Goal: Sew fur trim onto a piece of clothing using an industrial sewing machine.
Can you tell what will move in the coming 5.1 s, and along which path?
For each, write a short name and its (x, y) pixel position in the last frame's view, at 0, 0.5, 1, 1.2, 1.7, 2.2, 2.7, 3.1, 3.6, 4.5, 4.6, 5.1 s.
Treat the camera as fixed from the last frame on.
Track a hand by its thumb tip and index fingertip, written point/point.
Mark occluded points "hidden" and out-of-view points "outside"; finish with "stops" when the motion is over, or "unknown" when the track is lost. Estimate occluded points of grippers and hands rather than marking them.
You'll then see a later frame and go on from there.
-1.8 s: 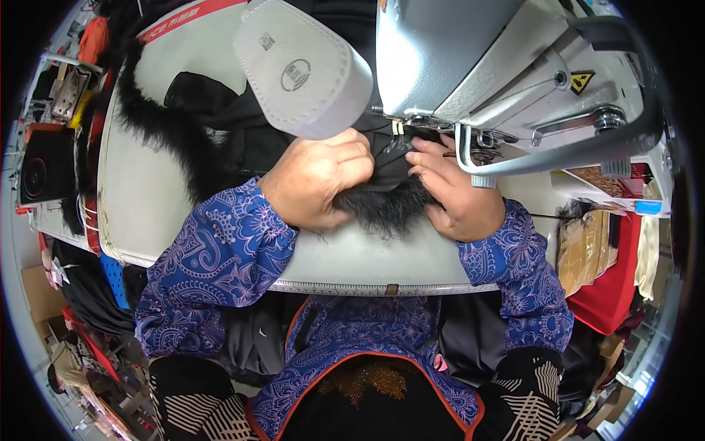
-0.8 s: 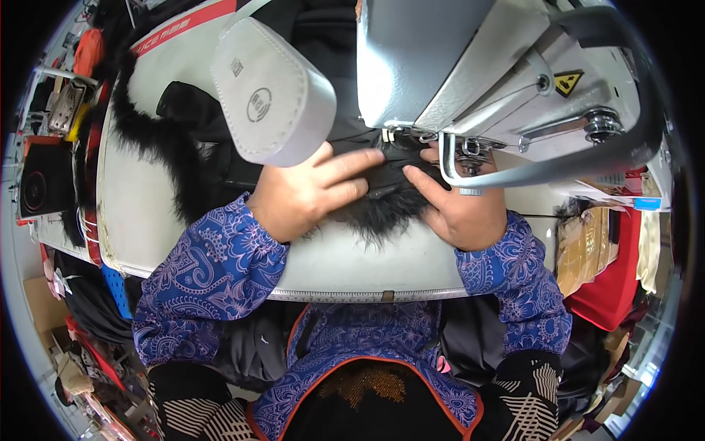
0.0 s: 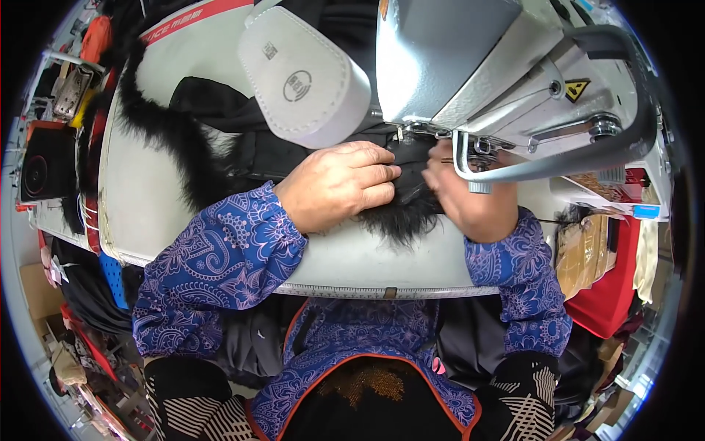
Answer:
black fur-edged garment: (408, 168) (402, 168) (401, 165) (396, 163) (400, 165) (400, 166) (385, 179) (377, 171) (392, 163) (395, 160) stops
left hand: (374, 200)/(384, 188) (365, 188)/(375, 176) (362, 179)/(377, 171) (354, 174)/(369, 167) (357, 182)/(373, 172) (358, 181)/(374, 171) (357, 179)/(375, 167) (326, 202)/(357, 178) (350, 190)/(375, 155) (363, 181)/(375, 149) stops
right hand: (435, 174)/(441, 154) (424, 185)/(425, 152) (421, 183)/(420, 139) (415, 183)/(419, 147) (413, 188)/(423, 136) (424, 180)/(426, 161) (416, 189)/(393, 172) (420, 189)/(398, 174) (432, 168)/(412, 154) (436, 169)/(410, 146) (435, 168)/(409, 144) (433, 182)/(417, 153)

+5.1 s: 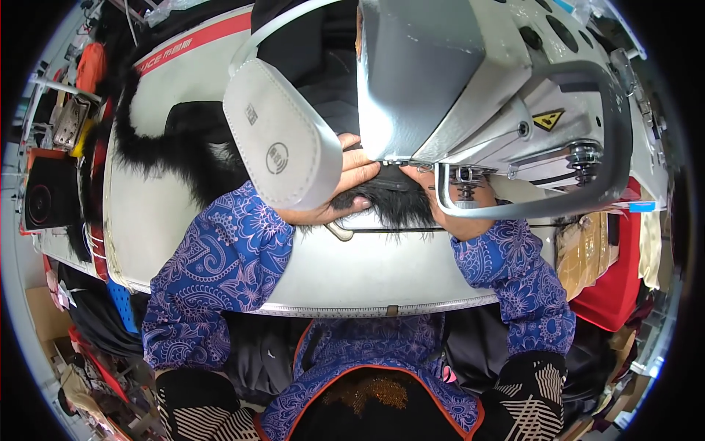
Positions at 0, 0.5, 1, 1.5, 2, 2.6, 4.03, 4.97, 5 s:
black fur-edged garment: (392, 180) (390, 176) (378, 186) (373, 183) (379, 180) (384, 189) (388, 185) (393, 181) (393, 179)
black fur trim strip: (167, 152) (166, 153) (169, 156) (169, 155) (167, 161) (173, 166) stops
left hand: (359, 203)/(367, 170) (361, 199)/(370, 170) (338, 219)/(335, 195) (348, 204)/(344, 176) (340, 191)/(345, 158) (337, 211)/(354, 193) (351, 197)/(372, 182) (344, 184)/(374, 171) (345, 182)/(375, 169)
right hand: (427, 197)/(408, 171) (431, 188)/(405, 160) (423, 200)/(410, 192) (420, 203)/(401, 190) (424, 189)/(422, 176) (433, 192)/(412, 179) (425, 193)/(401, 181) (441, 180)/(408, 166) (441, 178)/(409, 164)

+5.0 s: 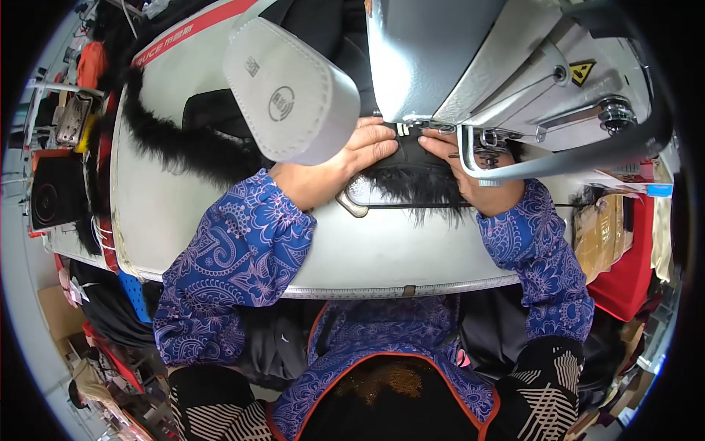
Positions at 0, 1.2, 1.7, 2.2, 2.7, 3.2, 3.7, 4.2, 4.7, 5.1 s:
black fur-edged garment: (408, 155) (410, 151) (398, 158) (385, 151) (399, 161) (396, 158) (404, 151) (409, 150) stops
left hand: (358, 160)/(389, 146) (365, 151)/(389, 135) (357, 178)/(372, 163) (345, 148)/(366, 133) (350, 187)/(370, 176) (357, 175)/(375, 158) (360, 160)/(377, 147) (363, 157)/(381, 142) (363, 159)/(386, 144) (369, 159)/(386, 148)
right hand: (457, 155)/(424, 141) (455, 151)/(426, 138) (448, 170)/(432, 158) (431, 165)/(406, 149) (443, 173)/(420, 160) (444, 169)/(419, 161) (443, 155)/(425, 146) (441, 157)/(449, 151) (441, 161)/(454, 153) (446, 152)/(451, 148)

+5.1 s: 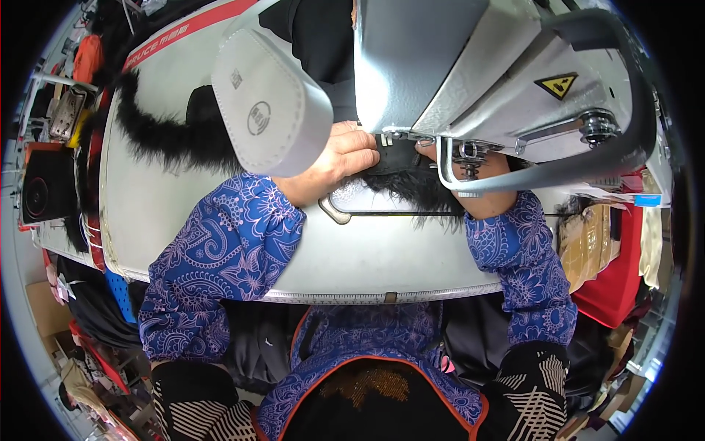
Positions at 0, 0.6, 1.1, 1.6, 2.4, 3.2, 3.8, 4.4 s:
black fur-edged garment: (397, 159) (393, 172) (377, 169) (393, 162) (400, 162) (385, 169) (381, 171) (397, 161)
left hand: (355, 165)/(373, 155) (346, 193)/(360, 178) (322, 190)/(323, 181) (334, 166)/(356, 157) (344, 160)/(373, 149) (354, 189)/(367, 174) (338, 191)/(353, 179) (348, 170)/(368, 154)
right hand: (433, 161)/(438, 157) (441, 185)/(429, 173) (433, 181)/(413, 171) (439, 167)/(422, 158) (447, 179)/(444, 181) (432, 229)/(409, 178) (426, 192)/(412, 173) (433, 166)/(424, 153)

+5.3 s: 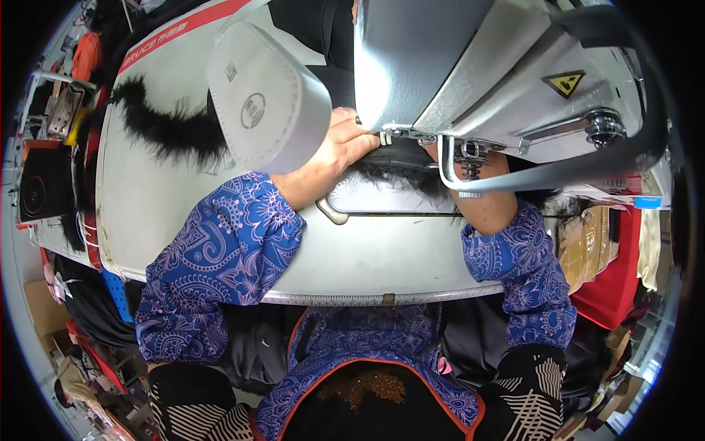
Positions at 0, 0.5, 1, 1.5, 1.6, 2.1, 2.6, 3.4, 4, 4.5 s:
black fur-edged garment: (401, 153) (400, 168) (386, 170) (386, 168) (386, 170) (395, 158) (396, 160) (400, 154) (425, 161) (425, 161)
left hand: (350, 152)/(373, 137) (346, 186)/(364, 168) (341, 191)/(355, 175) (332, 187)/(350, 177) (331, 190)/(350, 181) (349, 161)/(368, 149) (343, 166)/(368, 151) (323, 105)/(337, 75) (278, 121)/(283, 93) (256, 142)/(263, 124)
right hand: (445, 169)/(440, 166) (450, 172)/(449, 157) (424, 195)/(412, 172) (431, 189)/(417, 174) (431, 190)/(417, 176) (443, 172)/(437, 172) (441, 173)/(442, 179) (437, 155)/(417, 143) (427, 332)/(435, 324) (429, 358)/(439, 352)

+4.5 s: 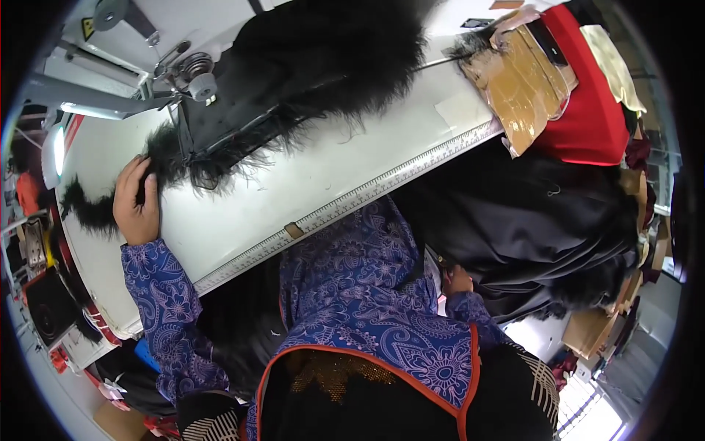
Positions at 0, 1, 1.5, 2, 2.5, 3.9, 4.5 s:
black fur-edged garment: (275, 83) (275, 83) (275, 83) (275, 83) (275, 83) (246, 107) (226, 120)
black fur trim strip: (101, 214) (105, 220) (96, 225) (86, 234) (76, 222) (72, 245) (72, 245)
black-handled scissors: hidden hidden (374, 241) (214, 207) (306, 239) hidden hidden
left hand: (148, 174)/(145, 159) (180, 155)/(177, 133) (155, 171)/(152, 162) (157, 168)/(152, 160) (106, 182)/(102, 176) (216, 134)/(195, 96) (173, 131)/(168, 110)
right hand: (444, 277)/(451, 267) (458, 287)/(461, 274) (394, 314)/(395, 277) (217, 223)/(255, 250) (338, 294)/(357, 263) (266, 105)/(249, 96) (238, 146)/(235, 134)

